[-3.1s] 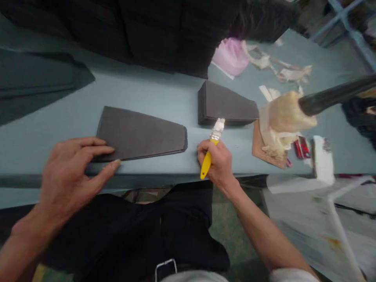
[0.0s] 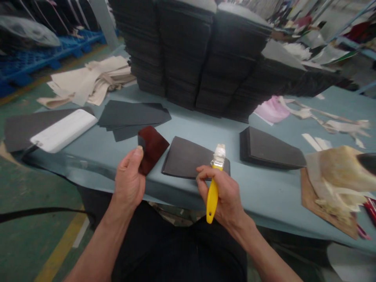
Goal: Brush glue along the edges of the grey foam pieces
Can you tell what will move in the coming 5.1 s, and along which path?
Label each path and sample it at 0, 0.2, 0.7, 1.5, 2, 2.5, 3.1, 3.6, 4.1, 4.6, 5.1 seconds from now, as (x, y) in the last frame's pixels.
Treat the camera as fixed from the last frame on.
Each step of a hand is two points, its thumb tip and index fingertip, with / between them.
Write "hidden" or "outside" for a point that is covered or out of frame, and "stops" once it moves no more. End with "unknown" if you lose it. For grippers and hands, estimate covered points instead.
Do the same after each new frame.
yellow-handled glue brush: (215, 183) (213, 183) (218, 186) (242, 178) (238, 174) (234, 173) (232, 172) (240, 168) (241, 168) (244, 173) (242, 172)
dark-backed reddish-brown leather piece: (152, 148) (140, 147) (134, 147) (190, 162) (191, 164) (192, 167) (194, 164) (197, 162) stops
left hand: (138, 143)/(148, 148) (129, 139)/(133, 138) (119, 141)/(127, 141) (219, 183)/(214, 172) (213, 185)/(212, 173) (170, 163)/(164, 155) (166, 157)/(162, 161) (162, 158)/(160, 155) (169, 175)/(164, 159) (167, 172)/(163, 160) (166, 173)/(165, 162)
right hand: (201, 177)/(198, 181) (200, 180)/(198, 182) (206, 183)/(204, 184) (226, 165)/(224, 171) (215, 169)/(225, 168) (220, 170)/(224, 169) (220, 170)/(221, 170) (227, 166)/(228, 167) (227, 166)/(229, 167) (229, 169)/(231, 170) (229, 169)/(229, 169)

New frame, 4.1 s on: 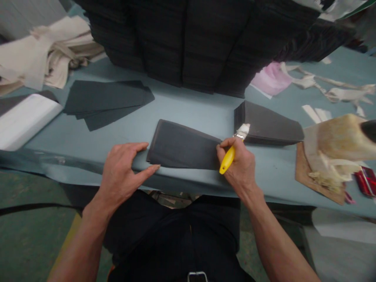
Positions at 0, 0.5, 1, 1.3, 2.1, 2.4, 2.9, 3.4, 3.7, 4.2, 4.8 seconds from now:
yellow-handled glue brush: (234, 149) (236, 154) (235, 153) (235, 149) (231, 146) (233, 145) (233, 142) stops
left hand: (156, 164)/(148, 146) (153, 160)/(148, 147) (151, 161)/(149, 150) (149, 160)/(151, 150) (152, 160)/(153, 149) (152, 159)/(154, 149) (153, 159)/(153, 149) (153, 159)/(153, 147) (155, 160)/(154, 146) (153, 156)/(153, 144) (170, 135)/(170, 123)

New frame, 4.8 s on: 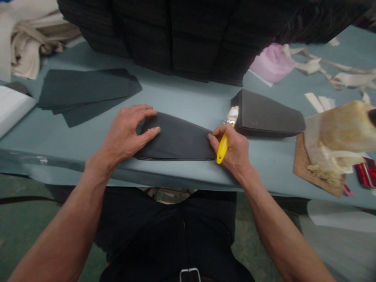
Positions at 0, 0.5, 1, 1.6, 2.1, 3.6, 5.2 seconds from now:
left hand: (158, 130)/(159, 117) (162, 128)/(160, 116) (161, 128)/(160, 116) (162, 127)/(160, 117) (160, 125)/(160, 117) (161, 124)/(158, 117) (157, 122)/(156, 114)

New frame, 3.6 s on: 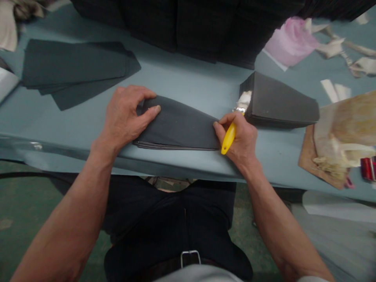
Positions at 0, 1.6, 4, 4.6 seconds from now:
left hand: (163, 109)/(159, 101) (158, 107)/(156, 98) (158, 108)/(154, 93) (160, 102)/(150, 88)

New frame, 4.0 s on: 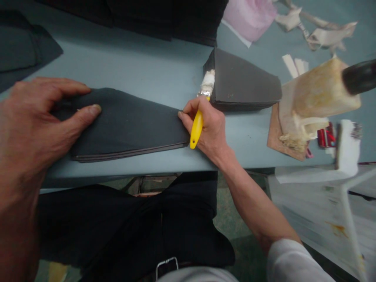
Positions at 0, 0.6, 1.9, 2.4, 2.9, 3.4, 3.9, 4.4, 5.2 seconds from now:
dark-backed reddish-brown leather piece: (129, 124) (127, 122) (136, 126) (136, 127) (135, 127) (136, 127) (137, 128) (137, 128) (130, 129)
left hand: (100, 110)/(91, 89) (90, 101)/(83, 83) (79, 98)/(91, 92) (83, 101)/(94, 95) (80, 98)/(93, 91) (87, 92)/(97, 95) (88, 92)/(94, 96) (92, 92)/(93, 95) (70, 79)/(79, 86)

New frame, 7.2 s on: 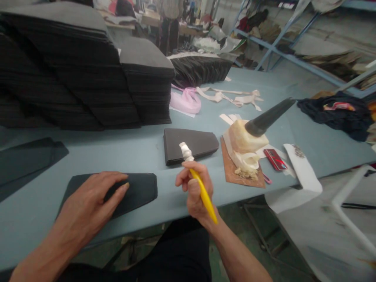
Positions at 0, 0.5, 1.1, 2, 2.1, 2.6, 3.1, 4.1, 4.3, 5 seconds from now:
yellow-handled glue brush: (198, 182) (215, 171) (210, 165) (193, 171) (199, 170) (200, 171) (193, 174) (197, 169) (209, 168) (217, 163)
left hand: (128, 188)/(128, 181) (166, 149)/(176, 149) (164, 148)/(177, 146) (165, 147)/(177, 146) (164, 147)/(177, 146) (164, 147)/(177, 147) stops
right hand: (188, 178)/(181, 167) (211, 161)/(203, 166) (204, 156)/(200, 162) (189, 159)/(187, 167) (193, 157)/(191, 165) (195, 159)/(192, 167) (184, 164)/(183, 170) (192, 158)/(190, 166) (202, 156)/(199, 164) (210, 152)/(207, 161)

